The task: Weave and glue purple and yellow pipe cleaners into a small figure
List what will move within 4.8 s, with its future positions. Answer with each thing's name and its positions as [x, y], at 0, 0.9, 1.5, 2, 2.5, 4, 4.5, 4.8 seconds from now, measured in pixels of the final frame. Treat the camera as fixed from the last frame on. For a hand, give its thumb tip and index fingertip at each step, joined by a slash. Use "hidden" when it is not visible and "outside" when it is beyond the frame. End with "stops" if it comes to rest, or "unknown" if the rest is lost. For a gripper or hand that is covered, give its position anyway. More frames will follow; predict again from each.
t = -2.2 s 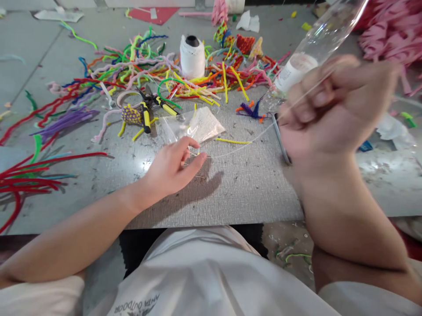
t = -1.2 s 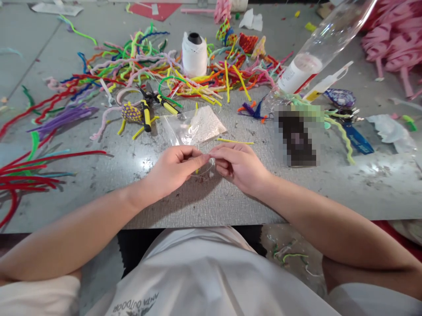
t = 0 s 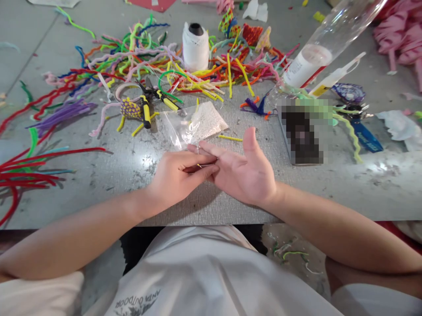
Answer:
length of thin white thread: [200, 160] [205, 162] [209, 159] [205, 162] [200, 171] [207, 166] stops
left hand: [216, 167]/[220, 162] [221, 169]/[217, 165] [207, 147]/[205, 150] [207, 147]/[204, 152] [209, 151]/[206, 155] [209, 151]/[204, 157] [210, 153]/[203, 157] [209, 154]/[204, 158]
right hand: [244, 122]/[188, 148] [250, 131]/[184, 138] [192, 202]/[205, 181] [189, 203]/[194, 192] [199, 165]/[202, 169] [302, 149]/[318, 145] [297, 146]/[313, 141] unknown

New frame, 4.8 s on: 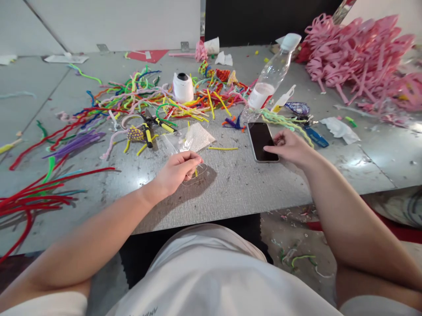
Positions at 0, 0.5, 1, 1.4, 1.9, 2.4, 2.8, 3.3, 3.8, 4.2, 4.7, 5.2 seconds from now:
length of thin white thread: [201, 170] [200, 173] [195, 178] [203, 173] [201, 174] [200, 177] stops
smartphone: [265, 142] [253, 137] [253, 137] [253, 137] [253, 137] [253, 137] [250, 141] [239, 146] [242, 145] [244, 144] [244, 144] [240, 138]
left hand: [203, 161]/[199, 165] [205, 159]/[201, 165] [206, 164]/[200, 172] [207, 169]/[201, 177] [204, 169]/[199, 171] [203, 166]/[198, 170] stops

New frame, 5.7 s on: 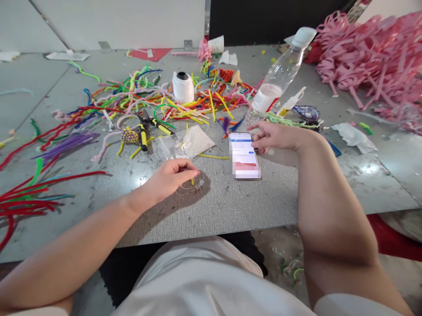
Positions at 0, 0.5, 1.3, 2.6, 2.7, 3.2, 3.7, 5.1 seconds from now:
length of thin white thread: [194, 186] [192, 185] [198, 164] [197, 179] [197, 177] [194, 182] [192, 183] [195, 179]
left hand: [199, 174]/[195, 177] [199, 173]/[191, 175] [197, 166]/[188, 165] [204, 180]/[195, 182] [204, 178]/[195, 180] [201, 174]/[193, 174] [194, 174]/[189, 177] [188, 181]/[187, 185]
right hand: [249, 148]/[246, 135] [197, 182]/[203, 172] [199, 167]/[202, 170] [200, 175]/[201, 179] [202, 173]/[202, 177] [207, 169]/[208, 172] [207, 170]/[206, 171] [195, 177]/[196, 177]

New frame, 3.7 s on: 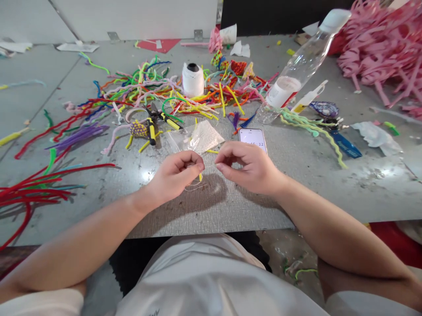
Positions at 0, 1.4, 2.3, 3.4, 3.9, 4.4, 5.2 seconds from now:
length of thin white thread: [202, 178] [206, 174] [207, 173] [205, 170] [205, 171] [205, 170] [207, 174]
left hand: [205, 170]/[198, 172] [199, 177]/[198, 180] [199, 174]/[200, 178] [200, 172]/[198, 176] [199, 173]/[198, 176] [201, 172]/[197, 176] [206, 181]/[203, 175]
right hand: [218, 166]/[217, 167] [207, 173]/[207, 173] [209, 169]/[209, 172] stops

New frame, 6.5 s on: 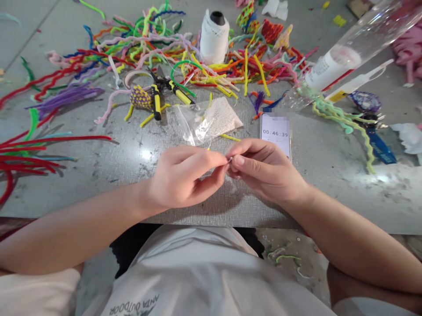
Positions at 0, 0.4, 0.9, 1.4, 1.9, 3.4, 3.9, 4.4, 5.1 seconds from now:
length of thin white thread: [229, 161] [230, 160] [226, 161] [227, 160] [229, 158] [304, 131] [314, 133] [249, 155] [225, 170]
left hand: [225, 164]/[222, 172] [223, 163]/[222, 171] [221, 163]/[221, 169] [223, 161]/[224, 166] [224, 161]/[227, 165] [216, 165]/[219, 167] [213, 168]/[214, 170] [224, 170]/[239, 149] [222, 155]/[224, 159]

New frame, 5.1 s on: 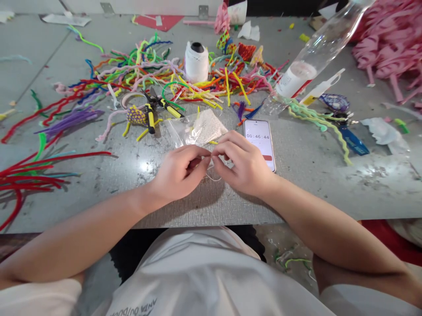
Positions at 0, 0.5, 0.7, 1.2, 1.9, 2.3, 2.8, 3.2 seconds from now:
length of thin white thread: [212, 172] [211, 181] [211, 183] [209, 180] [211, 182] [211, 182] [212, 181] [209, 183]
clear bag of white beads: [199, 129] [199, 129] [197, 127] [204, 122] [205, 123] stops
left hand: [208, 159]/[211, 163] [202, 177]/[211, 180] [202, 179]/[210, 182] [205, 176]/[211, 179] [206, 174]/[213, 178] [207, 173]/[213, 177] [207, 173]/[213, 177] [202, 166]/[208, 169]
right hand: [216, 156]/[213, 161] [199, 163]/[186, 146] [190, 162]/[182, 152] [205, 138]/[199, 142] [207, 140]/[203, 149] [209, 140]/[207, 148] [208, 140]/[204, 146] [205, 141]/[199, 143]

